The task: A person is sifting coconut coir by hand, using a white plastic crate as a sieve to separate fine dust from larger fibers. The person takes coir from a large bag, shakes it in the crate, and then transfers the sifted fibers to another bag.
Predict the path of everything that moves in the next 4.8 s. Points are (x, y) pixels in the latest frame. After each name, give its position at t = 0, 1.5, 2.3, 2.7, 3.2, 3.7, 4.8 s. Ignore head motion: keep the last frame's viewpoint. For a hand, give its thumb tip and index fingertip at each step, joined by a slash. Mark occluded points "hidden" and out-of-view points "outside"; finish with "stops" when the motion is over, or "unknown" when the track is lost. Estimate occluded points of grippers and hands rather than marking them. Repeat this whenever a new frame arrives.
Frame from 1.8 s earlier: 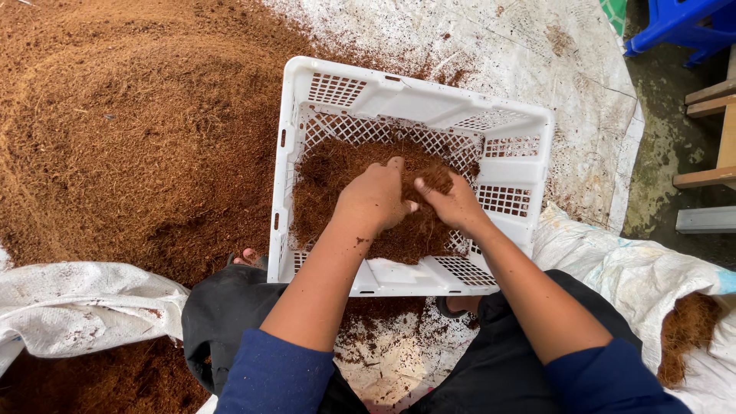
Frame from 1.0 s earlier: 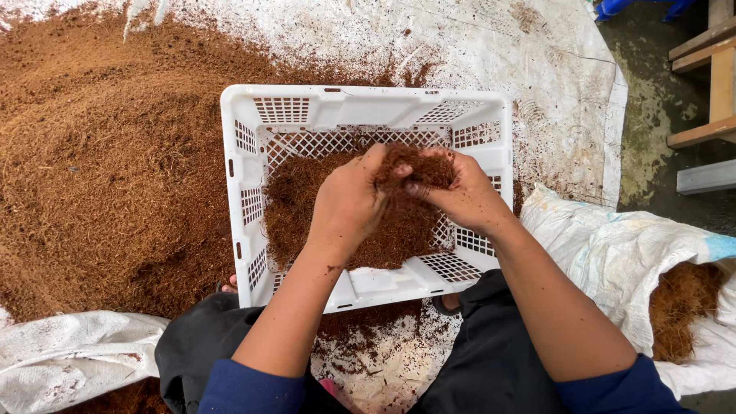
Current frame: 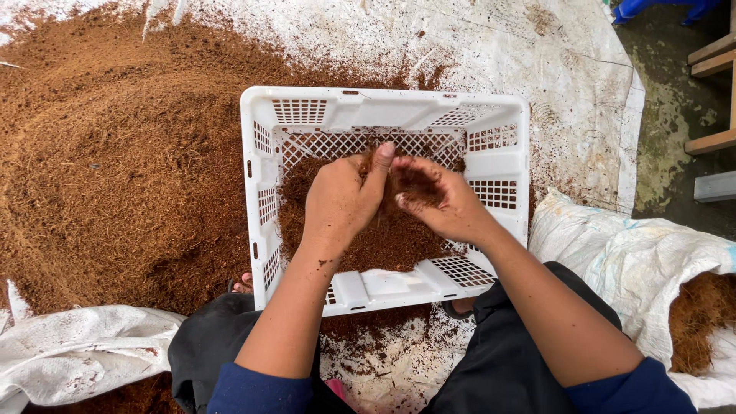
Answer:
white plastic crate: (385, 198) (385, 198) (385, 198) (387, 202) (387, 197) (432, 183) (490, 154)
clump of brown coconut coir: (374, 213) (358, 197) (363, 193) (371, 197) (366, 212) (404, 186) (460, 139)
left hand: (394, 149)/(379, 199) (324, 220)/(308, 209) (303, 210)/(278, 202) (270, 232)/(261, 241) (170, 172)/(177, 222) (180, 185)/(223, 211) (288, 183)/(301, 225)
right hand: (400, 209)/(390, 173) (385, 207)/(396, 204) (435, 180)/(436, 172) (508, 209)/(509, 214) (553, 199)/(540, 204) (633, 183)/(625, 191) (686, 165)/(667, 202)

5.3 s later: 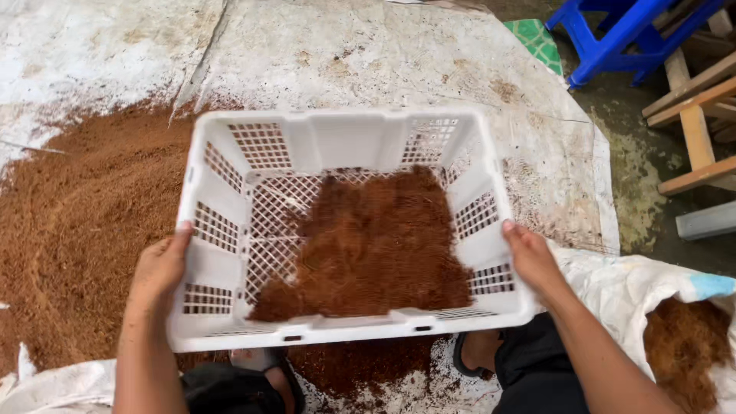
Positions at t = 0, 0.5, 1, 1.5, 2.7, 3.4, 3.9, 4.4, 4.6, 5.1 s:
white plastic crate: (351, 233) (376, 221) (375, 210) (376, 193) (375, 219) (384, 189) (418, 249) (356, 227) (405, 245) (384, 196)
clump of brown coconut coir: (374, 247) (360, 239) (348, 212) (367, 179) (364, 164) (376, 157) (404, 266) (396, 249) (412, 255) (378, 190)
left hand: (231, 246)/(245, 269) (198, 250)/(213, 267) (192, 263)/(211, 301) (207, 245)/(226, 277) (227, 235)/(239, 267) (220, 229)/(229, 269) (209, 250)/(218, 281) (222, 250)/(239, 277) (238, 277)/(261, 297) (204, 248)/(219, 288)
right hand: (528, 213)/(531, 222) (512, 205)/(501, 218) (574, 187)/(557, 211) (552, 193)/(538, 224) (524, 202)/(515, 226) (563, 189)/(565, 187) (532, 225)/(532, 226) (536, 199)/(535, 208) (559, 196)/(556, 217) (571, 196)/(566, 219)

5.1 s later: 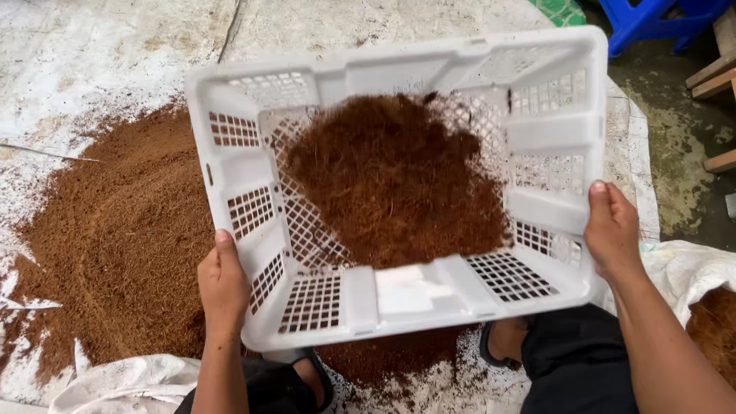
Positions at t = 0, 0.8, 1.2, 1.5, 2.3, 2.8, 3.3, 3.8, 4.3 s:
white plastic crate: (400, 190) (387, 209) (386, 211) (377, 240) (369, 228) (380, 229) (377, 233) (377, 236) (383, 239)
clump of brown coconut coir: (393, 184) (373, 158) (374, 177) (372, 218) (366, 212) (358, 217) (368, 242) stops
left hand: (224, 240)/(239, 279) (229, 224)/(248, 260) (234, 227)/(247, 261) (270, 266)/(255, 283) (293, 264)/(272, 272) (298, 272)/(280, 278) (295, 275)/(271, 281) (288, 276)/(267, 284) (285, 273)/(270, 279)
right hand: (600, 190)/(593, 214) (562, 191)/(548, 205) (548, 189)/(537, 203) (495, 223)/(515, 231) (353, 269)/(356, 265) (331, 255)/(347, 224) (406, 224)/(406, 210) (393, 235)/(404, 213) (463, 233)/(468, 223)

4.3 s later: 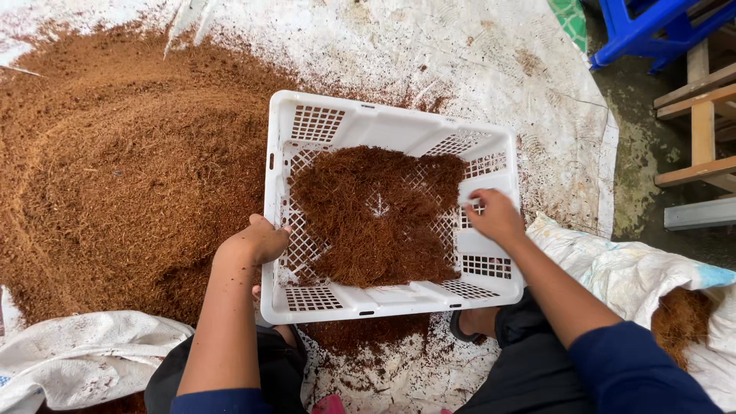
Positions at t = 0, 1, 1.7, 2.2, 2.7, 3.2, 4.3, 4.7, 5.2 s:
white plastic crate: (389, 209) (436, 178) (431, 182) (417, 174) (430, 143) (416, 184) (424, 157) (417, 156) (420, 172)
clump of brown coconut coir: (374, 214) (413, 192) (408, 141) (393, 138) (411, 88) (390, 167) (409, 67) (399, 113) (404, 126)
left hand: (283, 233)/(263, 238) (255, 197)/(252, 183) (248, 191)/(275, 220) (241, 171)/(261, 219) (241, 175)/(241, 225) (253, 176)/(260, 211) (239, 180)/(245, 225) (246, 173)/(247, 220) (246, 176)/(250, 224)
right hand: (464, 213)/(468, 204) (579, 188)/(585, 176) (585, 198)/(568, 205) (563, 181)/(551, 191) (597, 175)/(585, 194) (558, 180)/(552, 196) (589, 171)/(579, 192) (568, 171)/(559, 179) (576, 168)/(556, 185)

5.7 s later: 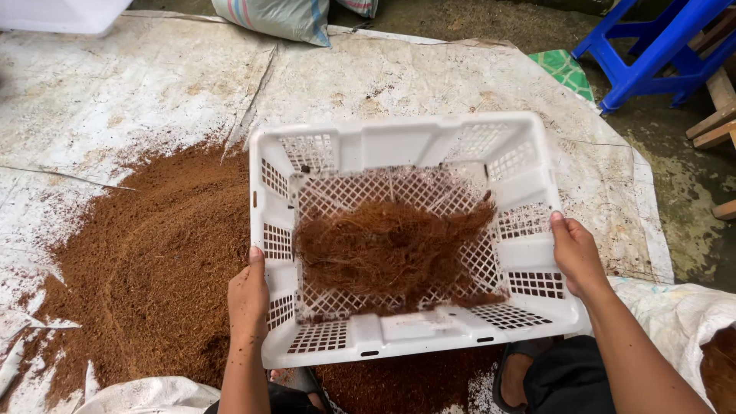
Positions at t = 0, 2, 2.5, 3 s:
white plastic crate: (408, 241) (388, 253) (453, 265) (388, 254)
clump of brown coconut coir: (389, 250) (366, 222) (433, 263) (438, 270)
left hand: (255, 255)/(258, 294) (270, 279)/(293, 302) (264, 274)/(272, 308) (261, 290)/(280, 319)
right hand: (557, 220)/(550, 239) (582, 246)/(574, 259) (565, 246)/(558, 257) (566, 232)/(563, 236)

